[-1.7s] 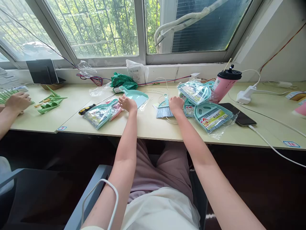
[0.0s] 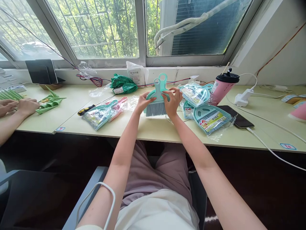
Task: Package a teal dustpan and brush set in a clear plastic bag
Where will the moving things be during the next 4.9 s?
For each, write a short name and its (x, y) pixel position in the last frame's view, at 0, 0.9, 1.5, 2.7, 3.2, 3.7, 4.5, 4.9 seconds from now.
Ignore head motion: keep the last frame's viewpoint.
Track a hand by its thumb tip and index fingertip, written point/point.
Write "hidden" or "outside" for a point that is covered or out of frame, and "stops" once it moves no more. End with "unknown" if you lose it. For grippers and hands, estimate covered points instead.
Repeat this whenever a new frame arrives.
teal dustpan: (160, 95) (159, 98) (158, 96) (140, 93) (141, 93) (141, 93) (140, 92) (150, 91)
teal hand brush: (156, 102) (159, 101) (158, 99) (140, 93) (140, 93) (140, 94) (140, 93) (150, 92)
colorful paper label card: hidden hidden hidden (152, 111) (152, 111) (153, 112) (154, 106) (157, 97)
left hand: (159, 99)/(156, 94) (155, 94)/(148, 102) (152, 93)/(148, 99) (137, 94)/(136, 92) (138, 95)/(136, 92) (138, 97)/(135, 92) (137, 97)/(133, 93) (147, 96)/(143, 90)
right hand: (164, 93)/(163, 93) (164, 90)/(164, 97) (170, 87)/(165, 92) (156, 111)/(156, 109) (159, 114)/(154, 106) (158, 115)/(155, 105) (154, 104)/(156, 105) (158, 96)/(162, 101)

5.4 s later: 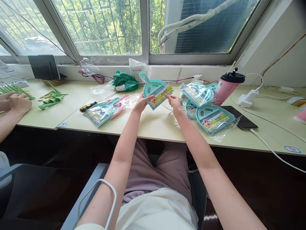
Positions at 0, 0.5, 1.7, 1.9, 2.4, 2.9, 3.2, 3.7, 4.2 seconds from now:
teal dustpan: (155, 91) (157, 91) (157, 91) (157, 91) (164, 88) (165, 94) (160, 100) stops
teal hand brush: (154, 90) (156, 91) (157, 91) (157, 91) (163, 87) (164, 94) (159, 99) stops
colorful paper label card: (160, 96) (160, 97) (161, 96) (161, 96) (166, 92) (168, 96) (165, 101) stops
clear plastic bag: (134, 101) (134, 101) (134, 101) (134, 101) (139, 100) (140, 98) (137, 96) (136, 93) (137, 87)
left hand: (155, 95)/(149, 86) (156, 99)/(150, 86) (155, 99)/(152, 88) (155, 98)/(152, 89) (143, 100)/(145, 96) (143, 105)/(146, 101) (140, 100)/(140, 101) (138, 95)/(140, 95) (142, 91)/(145, 89)
right hand: (163, 91)/(166, 98) (161, 93)/(163, 99) (161, 97)/(163, 98) (160, 96)/(164, 97) (167, 94)/(169, 95) (169, 98)/(170, 97) (167, 101)/(167, 100) stops

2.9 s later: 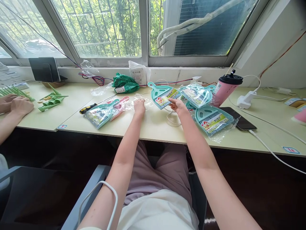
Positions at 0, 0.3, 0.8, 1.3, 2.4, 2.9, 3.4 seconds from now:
teal dustpan: (164, 95) (160, 101) (158, 103) (158, 101) (157, 96) (156, 101) (160, 90)
teal hand brush: (164, 95) (158, 100) (157, 102) (156, 100) (157, 96) (155, 101) (159, 89)
colorful paper label card: (167, 98) (164, 102) (163, 104) (163, 102) (160, 100) (158, 104) (162, 95)
clear plastic bag: (140, 100) (137, 98) (136, 95) (137, 89) (137, 83) (141, 81) (142, 70)
left hand: (142, 107)/(145, 102) (139, 102)/(140, 102) (137, 96)/(140, 97) (142, 93)/(145, 91) (142, 92)/(145, 88) (147, 93)/(151, 91) (148, 86)/(134, 80)
right hand: (168, 100)/(170, 99) (166, 103)/(166, 101) (164, 104)/(165, 101) (165, 103)/(165, 100) (162, 101)/(163, 100) (160, 105)/(161, 103) (163, 98)/(164, 98)

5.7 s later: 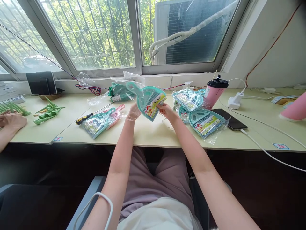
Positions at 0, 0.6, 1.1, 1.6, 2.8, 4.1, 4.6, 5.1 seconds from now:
teal dustpan: (149, 101) (142, 110) (145, 104) (155, 97) (163, 94) (137, 113) (134, 118) (150, 97)
teal hand brush: (148, 100) (141, 110) (144, 104) (155, 97) (163, 94) (136, 113) (133, 117) (150, 96)
colorful paper label card: (154, 105) (150, 113) (150, 108) (158, 102) (165, 99) (145, 115) (142, 119) (154, 101)
clear plastic bag: hidden hidden (138, 97) (151, 94) (160, 91) (134, 113) (132, 118) (148, 94)
right hand: (155, 106)/(157, 104) (151, 114)/(152, 112) (152, 110)/(153, 108) (159, 104)/(162, 104) (164, 102)/(168, 103) (146, 115)/(146, 113) (143, 119)/(143, 116) (153, 104)/(155, 104)

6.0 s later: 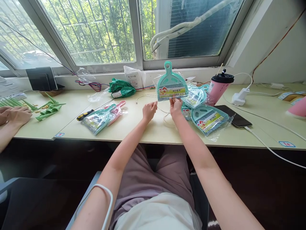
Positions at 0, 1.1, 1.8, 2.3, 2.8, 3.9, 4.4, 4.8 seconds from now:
teal dustpan: (171, 84) (156, 90) (156, 91) (157, 91) (157, 91) (150, 94) (155, 94) (155, 93)
teal hand brush: (171, 84) (156, 90) (155, 91) (157, 91) (157, 90) (150, 93) (154, 94) (154, 92)
colorful paper label card: (172, 91) (160, 96) (160, 98) (160, 97) (160, 96) (153, 97) (157, 98) (157, 98)
clear plastic bag: (170, 84) (156, 90) (156, 90) (157, 91) (157, 91) (150, 94) (155, 94) (155, 93)
left hand: (156, 101)/(156, 110) (148, 97)/(148, 96) (147, 94)/(147, 94) (151, 95)/(149, 95) (154, 100)/(150, 96) (145, 101)/(143, 98) (150, 101)/(147, 97) (150, 101)/(147, 97)
right hand: (172, 95)/(174, 95) (161, 99)/(163, 97) (157, 102)/(160, 98) (157, 102)/(161, 99) (158, 101)/(162, 99) (160, 100)/(160, 102) (165, 99)/(167, 101) (167, 98)/(168, 100)

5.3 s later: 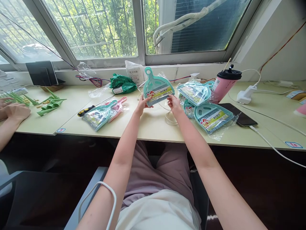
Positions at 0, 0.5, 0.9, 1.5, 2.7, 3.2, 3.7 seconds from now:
teal dustpan: (157, 88) (156, 88) (158, 88) (157, 88) (156, 90) (151, 91) (153, 93)
teal hand brush: (157, 88) (156, 87) (158, 88) (156, 87) (156, 89) (150, 91) (153, 93)
colorful paper label card: (159, 93) (158, 92) (159, 93) (159, 92) (158, 93) (153, 94) (155, 95)
clear plastic bag: (157, 88) (156, 88) (158, 88) (157, 87) (156, 90) (151, 91) (153, 93)
left hand: (152, 98)/(149, 92) (151, 97)/(148, 93) (153, 98)/(150, 93) (152, 97)/(149, 92) (151, 98)/(149, 94) (145, 98)/(142, 98) unknown
right hand: (167, 94)/(169, 96) (165, 93)/(168, 96) (167, 93)/(171, 97) (165, 94)/(169, 96) (168, 92)/(170, 97) (167, 95)/(167, 87) (166, 93)/(166, 93)

